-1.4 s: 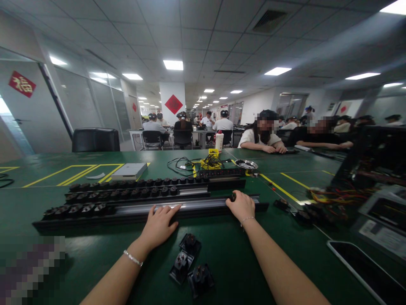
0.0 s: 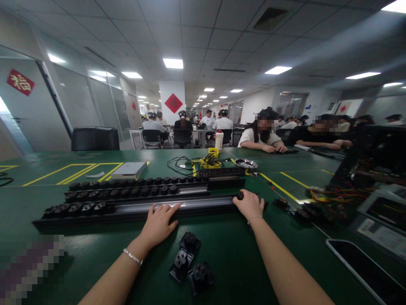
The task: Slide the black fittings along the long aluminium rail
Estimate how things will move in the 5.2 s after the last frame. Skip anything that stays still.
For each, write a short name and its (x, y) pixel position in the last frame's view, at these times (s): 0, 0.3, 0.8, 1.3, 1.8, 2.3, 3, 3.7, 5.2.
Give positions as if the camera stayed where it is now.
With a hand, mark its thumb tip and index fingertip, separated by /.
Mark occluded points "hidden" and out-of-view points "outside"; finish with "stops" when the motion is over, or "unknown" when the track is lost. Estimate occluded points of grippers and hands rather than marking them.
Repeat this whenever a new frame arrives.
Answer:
black plastic fitting: (240, 196) (241, 196) (243, 195) (244, 197) (244, 196) (247, 194) (250, 194) (255, 193) (263, 194)
right hand: (237, 198)/(240, 192) (238, 198)/(240, 192) (239, 197)/(243, 192) (240, 197)/(245, 193) (239, 196)/(244, 193) (242, 196)/(245, 191) (246, 196)/(251, 190) (250, 195)/(257, 188) (257, 194)/(264, 190)

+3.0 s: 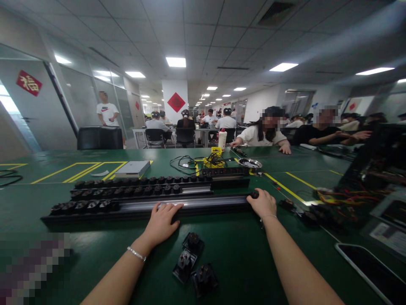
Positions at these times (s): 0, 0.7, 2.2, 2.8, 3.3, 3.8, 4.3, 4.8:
black plastic fitting: (255, 194) (260, 194) (268, 195) (272, 195) (275, 196) (284, 200) hidden hidden
left hand: (176, 221)/(183, 205) (177, 221)/(183, 205) (177, 221)/(183, 205) (176, 221)/(183, 206) (176, 222)/(183, 206) (176, 222)/(183, 206) (138, 204)/(137, 196) (121, 206)/(117, 203)
right hand: (250, 196)/(256, 190) (254, 195)/(262, 188) (262, 195)/(269, 191) (266, 195)/(271, 193) (268, 195)/(273, 195) (279, 199)/(284, 197) (284, 200)/(285, 194) (247, 196)/(245, 192)

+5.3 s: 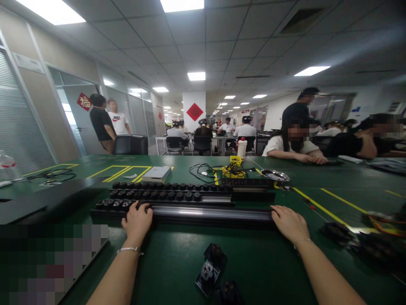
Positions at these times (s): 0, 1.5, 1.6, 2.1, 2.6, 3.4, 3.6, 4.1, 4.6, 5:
black plastic fitting: (140, 206) (149, 206) (149, 206) (150, 207) (151, 207) (155, 207) (156, 207) (158, 207) stops
left hand: (148, 208)/(149, 206) (152, 208)/(149, 202) (152, 208)/(149, 202) (154, 207)/(150, 203) (154, 208)/(151, 203) (158, 208)/(157, 204) (159, 208)/(158, 205) (161, 209)/(158, 202) (161, 210)/(160, 203) (162, 210)/(161, 202)

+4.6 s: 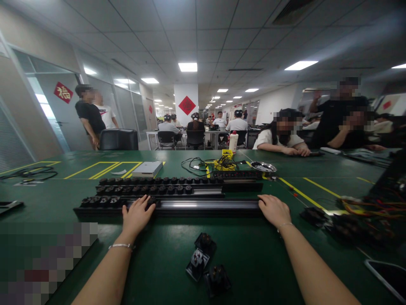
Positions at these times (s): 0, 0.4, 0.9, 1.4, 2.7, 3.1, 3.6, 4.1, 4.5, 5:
black plastic fitting: (150, 202) (152, 201) (153, 201) (154, 201) (157, 201) (158, 200) (160, 201) (163, 201) stops
left hand: (152, 205)/(151, 197) (153, 205)/(152, 197) (154, 205)/(152, 197) (156, 205)/(154, 197) (157, 205)/(155, 200) (157, 205)/(156, 202) (157, 206)/(159, 203) (159, 205)/(161, 202) stops

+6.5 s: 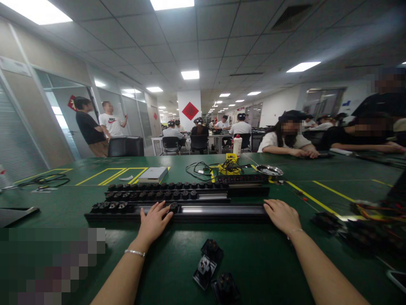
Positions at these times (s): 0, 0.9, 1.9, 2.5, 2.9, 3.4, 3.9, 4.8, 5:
black plastic fitting: (174, 207) (177, 207) (179, 207) (180, 207) (181, 206) stops
left hand: (170, 213)/(170, 208) (175, 217)/(175, 207) (177, 219)/(177, 207) (178, 220)/(177, 206) (179, 220)/(179, 207) stops

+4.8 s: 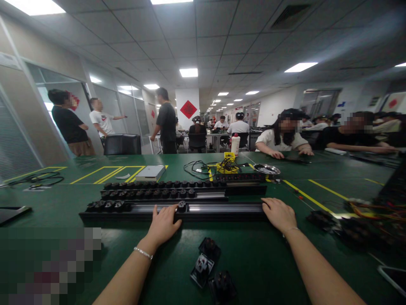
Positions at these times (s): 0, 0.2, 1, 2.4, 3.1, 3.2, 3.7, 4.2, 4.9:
black plastic fitting: (182, 206) (182, 205) (184, 205) (189, 206) (193, 205) (194, 205) (197, 206) stops
left hand: (179, 219)/(178, 206) (179, 219)/(178, 208) (181, 220)/(180, 209) (184, 220)/(186, 209) (187, 219)/(189, 209) (187, 219)/(190, 209) (188, 219)/(192, 208) stops

